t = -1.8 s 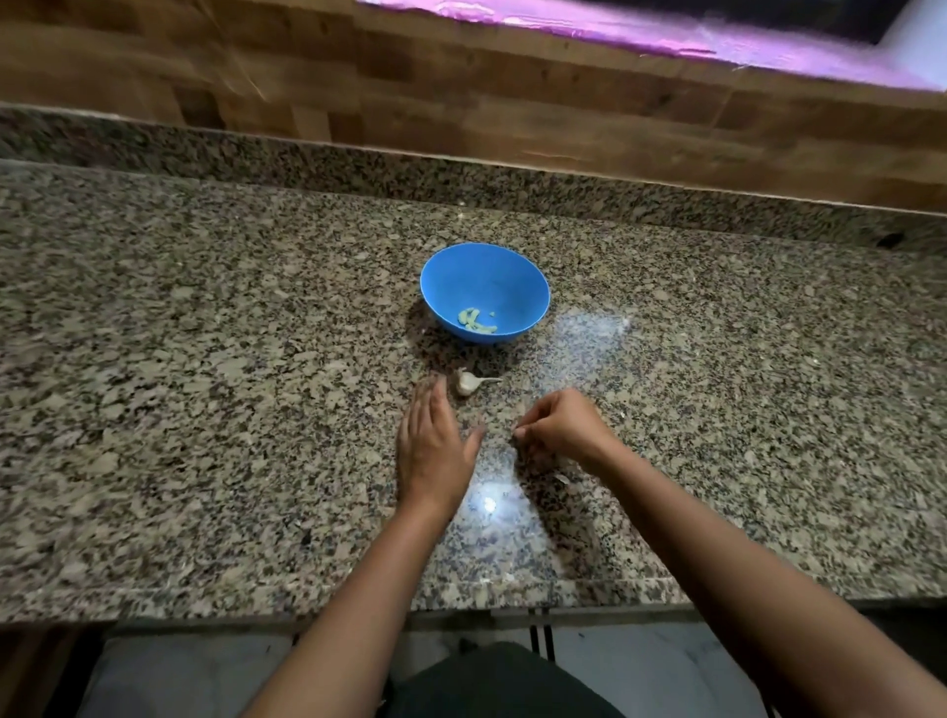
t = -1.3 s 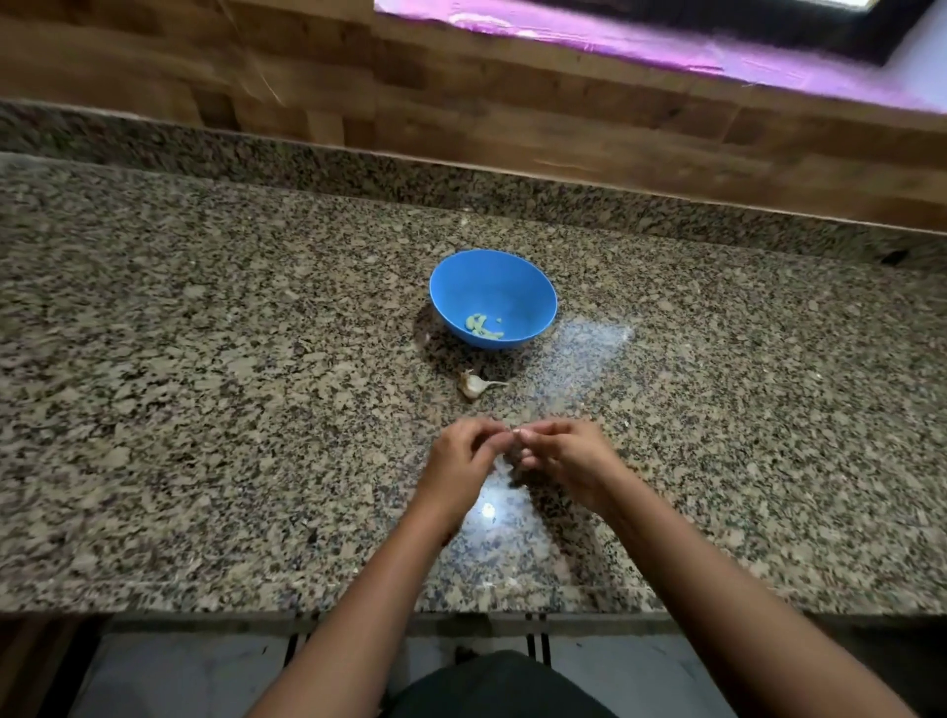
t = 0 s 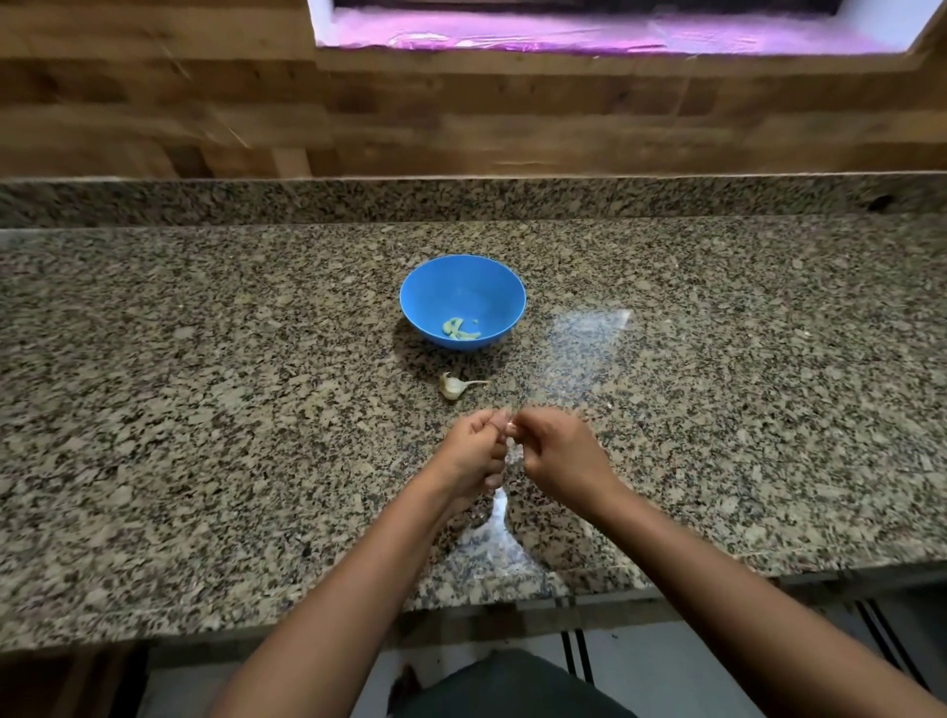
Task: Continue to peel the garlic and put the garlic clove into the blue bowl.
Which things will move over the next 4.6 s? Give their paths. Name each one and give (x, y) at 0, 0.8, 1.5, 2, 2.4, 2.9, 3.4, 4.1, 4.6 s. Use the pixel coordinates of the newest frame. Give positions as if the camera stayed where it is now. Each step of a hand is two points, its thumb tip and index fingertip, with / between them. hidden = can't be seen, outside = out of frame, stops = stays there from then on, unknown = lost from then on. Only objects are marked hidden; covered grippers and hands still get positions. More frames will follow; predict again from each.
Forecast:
left hand: (507, 412)/(513, 433) (503, 410)/(512, 431) (517, 428)/(514, 414) (515, 430)/(508, 416) (513, 437)/(508, 426) (516, 442)/(517, 429) (511, 427)/(515, 427) (496, 427)/(498, 425) (510, 412)/(509, 410)
right hand: (525, 433)/(521, 448) (518, 431)/(508, 440) (510, 425)/(518, 440) (515, 430)/(513, 442) (513, 435)/(518, 447) (518, 439)/(517, 451) (511, 426)/(523, 439) (519, 436)/(514, 416) (513, 413)/(511, 416)

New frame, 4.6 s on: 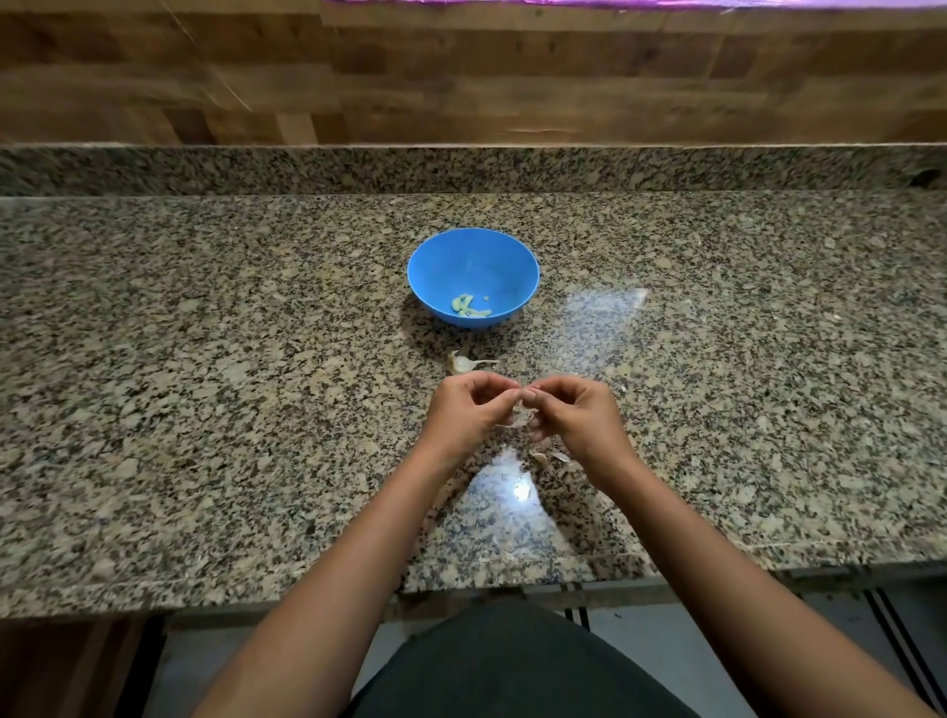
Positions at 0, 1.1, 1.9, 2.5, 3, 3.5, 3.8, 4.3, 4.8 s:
small garlic clove: (522, 391) (523, 386) (525, 389) (533, 402) (547, 395) (555, 406) (579, 403) (547, 424) (546, 401)
left hand: (520, 393)/(519, 391) (523, 388)/(522, 393) (523, 390)/(523, 396) (531, 399)/(530, 406) (540, 409)/(543, 387) (553, 406)/(547, 400) (547, 400)/(553, 386) (542, 424)/(541, 420) (543, 401)/(541, 404)
right hand: (523, 394)/(521, 397) (531, 389)/(524, 390) (527, 395)/(516, 395) (534, 405)/(539, 413) (550, 404)/(549, 385) (554, 402)/(556, 381) (581, 396)/(574, 404) (549, 426)/(546, 418) (548, 407)/(544, 403)

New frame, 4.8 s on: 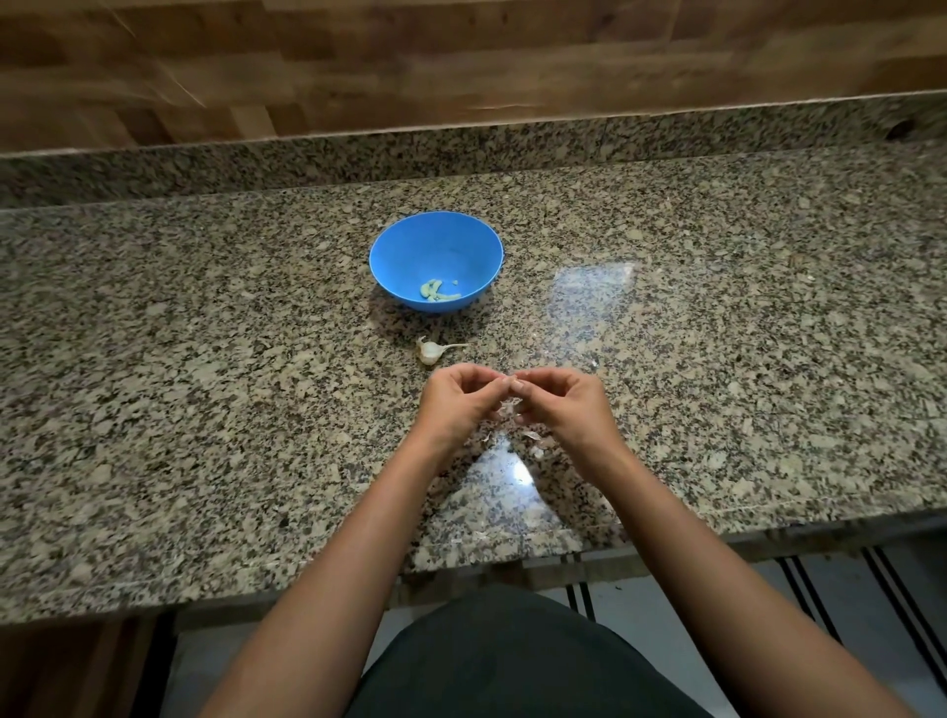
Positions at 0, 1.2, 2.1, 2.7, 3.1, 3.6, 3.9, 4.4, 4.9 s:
left hand: (509, 381)/(508, 384) (511, 378)/(510, 384) (514, 384)/(512, 390) (509, 388)/(508, 393) (511, 388)/(509, 397) (510, 386)/(512, 389) (506, 388)/(509, 389) (505, 383)/(510, 398) (484, 388)/(486, 390)

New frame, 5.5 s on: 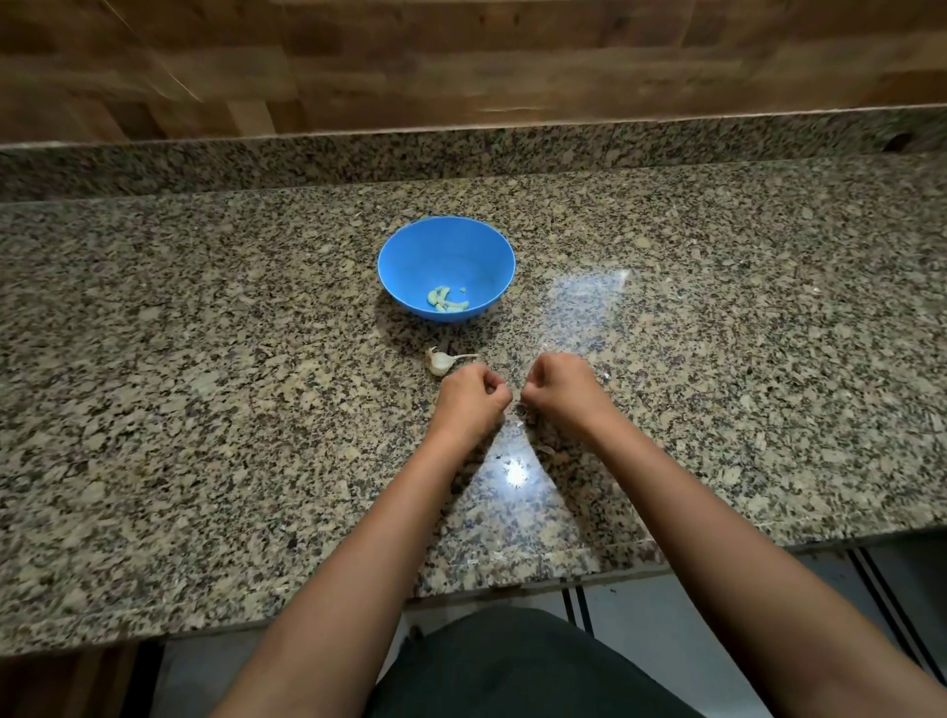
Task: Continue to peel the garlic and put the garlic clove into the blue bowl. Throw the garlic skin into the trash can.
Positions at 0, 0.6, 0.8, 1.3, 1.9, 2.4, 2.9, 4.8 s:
small garlic clove: (525, 391) (566, 331) (551, 341) (551, 341) (551, 341) (551, 341) hidden hidden
garlic skin scraps: hidden hidden hidden hidden (530, 460) (548, 477) outside hidden
left hand: (503, 382)/(501, 386) (515, 368)/(516, 370) (513, 375)/(512, 378) (489, 398)/(490, 398) (519, 447)/(495, 397) (515, 451)/(516, 448) outside unknown
right hand: (528, 385)/(532, 386) (564, 326)/(558, 320) (584, 363)/(578, 359) (509, 392)/(517, 352) (538, 477)/(525, 456) (550, 465)/(542, 468) outside outside

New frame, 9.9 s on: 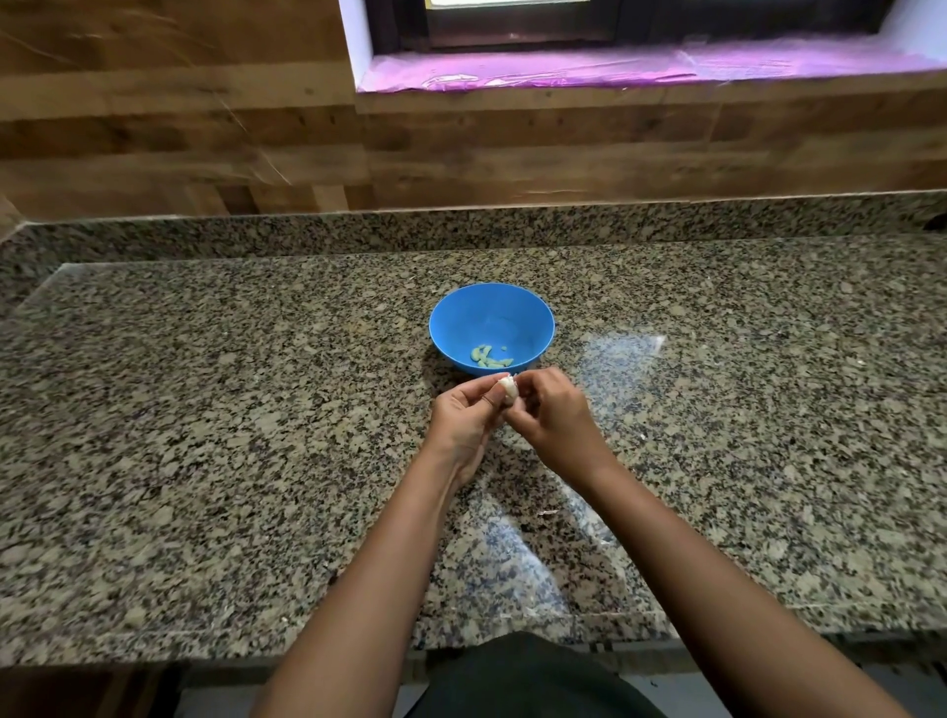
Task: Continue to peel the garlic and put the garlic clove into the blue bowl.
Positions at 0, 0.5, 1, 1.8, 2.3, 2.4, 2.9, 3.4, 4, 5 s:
garlic bulb with stem: (507, 389) (502, 411) (504, 430) (509, 418) (488, 424) (495, 432) stops
small garlic clove: hidden hidden hidden hidden (524, 414) (524, 413) (512, 410) (526, 391) (552, 459) (552, 482)
left hand: (507, 389)/(515, 377) (502, 410)/(509, 401) (503, 427)/(517, 426) (504, 407)/(518, 411) (482, 409)/(483, 400) (483, 410)/(480, 399) (514, 415)/(513, 417) (500, 400)/(501, 399) (494, 434)/(481, 418) (538, 487)/(474, 427)
right hand: (507, 398)/(510, 385) (500, 421)/(507, 407) (504, 440)/(505, 428) (510, 413)/(507, 407) (529, 417)/(522, 414) (530, 417)/(523, 415) (507, 416)/(507, 416) (519, 400)/(522, 398) (551, 455)/(552, 455) (560, 466)/(554, 469)

